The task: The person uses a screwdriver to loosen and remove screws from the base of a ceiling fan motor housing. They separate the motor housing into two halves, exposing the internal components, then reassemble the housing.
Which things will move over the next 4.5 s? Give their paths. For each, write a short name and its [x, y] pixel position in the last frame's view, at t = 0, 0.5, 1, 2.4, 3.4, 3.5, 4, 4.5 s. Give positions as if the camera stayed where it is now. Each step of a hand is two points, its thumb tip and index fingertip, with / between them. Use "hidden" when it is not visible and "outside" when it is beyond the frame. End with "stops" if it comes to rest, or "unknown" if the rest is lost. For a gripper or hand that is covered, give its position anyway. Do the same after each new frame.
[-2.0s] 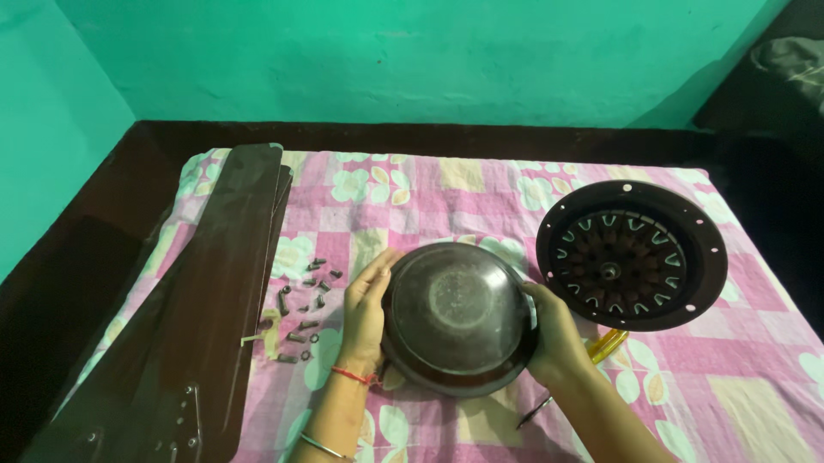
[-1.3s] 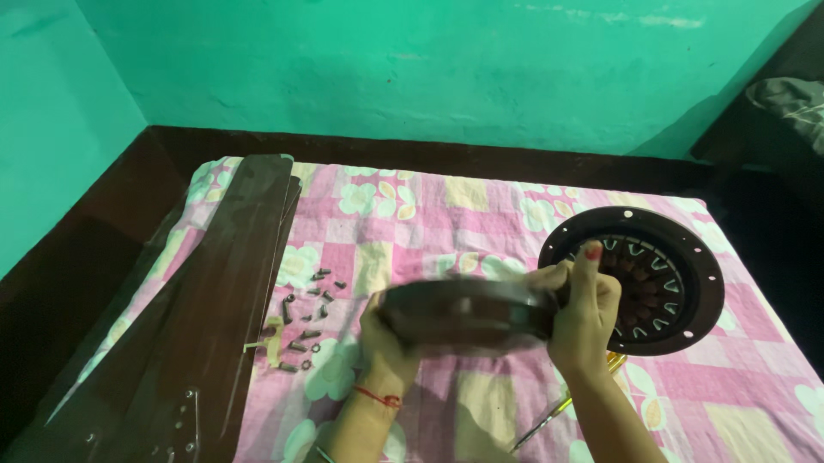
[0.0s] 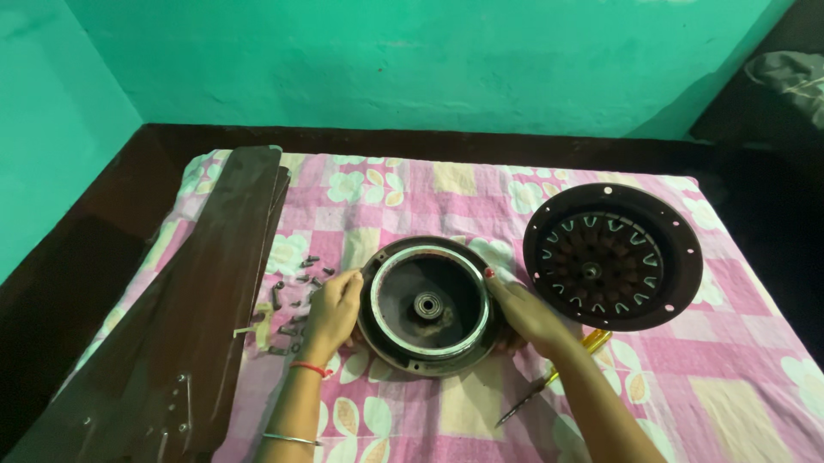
round dark motor housing half with silver ring and bearing: [429, 306] [436, 293] [442, 293] [442, 287] stops
dark motor housing half with stator and downrod: [613, 257] [613, 257] [613, 257] [613, 257] [613, 257] [613, 257] [613, 257] [589, 259]
left hand: [354, 281]/[365, 282] [367, 272]/[373, 274] [373, 280]/[377, 278] [374, 270]/[379, 270] [388, 275]/[355, 252] [413, 289]/[377, 263] [439, 297]/[382, 257] [605, 330]/[559, 249]
right hand: [491, 271]/[484, 309] [496, 268]/[508, 270] [505, 266]/[498, 276] [515, 282]/[503, 286] [486, 303]/[526, 273] [474, 307]/[517, 266] [511, 310]/[556, 254] [670, 270]/[645, 262]

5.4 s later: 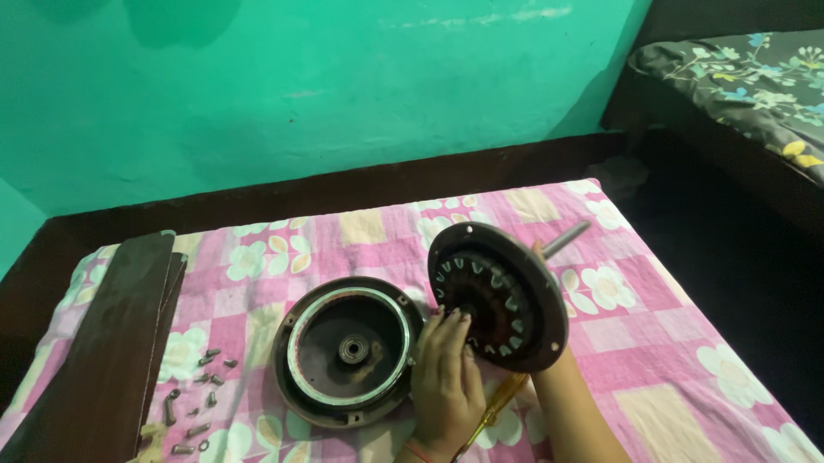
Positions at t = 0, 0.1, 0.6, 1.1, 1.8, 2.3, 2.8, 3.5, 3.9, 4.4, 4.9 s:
round dark motor housing half with silver ring and bearing: [350, 351] [350, 351] [350, 351] [335, 358] hidden hidden hidden hidden hidden hidden hidden
dark motor housing half with stator and downrod: [497, 296] [497, 304] [484, 308] [383, 332] [338, 345] stops
left hand: [464, 350]/[462, 316] [451, 352]/[446, 317] [277, 359]/[252, 341] [244, 365]/[277, 329] [213, 371]/[261, 338] [233, 366]/[266, 331] [240, 364]/[267, 331] [239, 362]/[268, 330] [240, 364]/[268, 331] [237, 364]/[266, 332] [232, 366]/[260, 331]
right hand: [532, 265]/[512, 282] [544, 240]/[537, 274] [580, 227]/[555, 280] [412, 236]/[416, 273] [321, 265]/[342, 306] [318, 270]/[332, 317] [317, 271]/[333, 320] [333, 261]/[336, 308] [318, 269]/[333, 309] [318, 272]/[337, 310] [305, 285]/[321, 317]

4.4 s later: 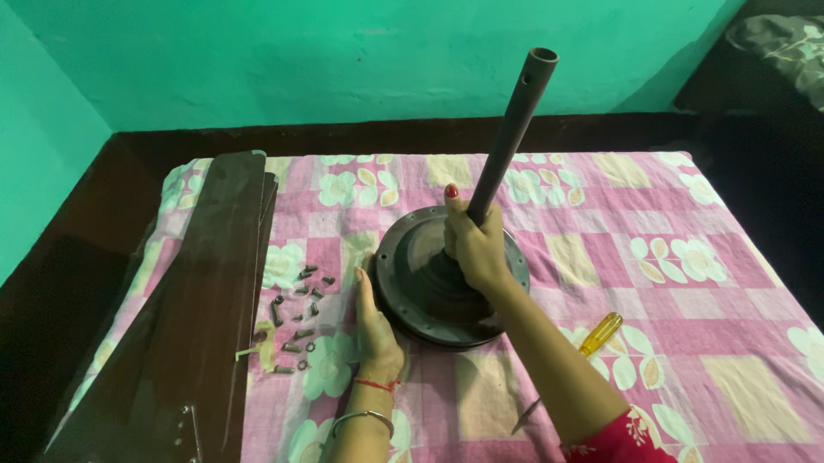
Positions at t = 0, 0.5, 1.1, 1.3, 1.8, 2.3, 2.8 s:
left hand: [356, 272]/[374, 249] [352, 273]/[369, 247] [352, 272]/[344, 246] [356, 272]/[351, 244] [399, 269]/[386, 244] [418, 274]/[389, 250] [411, 277]/[391, 251]
right hand: [455, 192]/[466, 232] [441, 202]/[450, 236] [441, 195]/[451, 233] [438, 190]/[452, 216] [491, 273]/[507, 230] [491, 351]/[538, 239] [463, 355]/[553, 258]

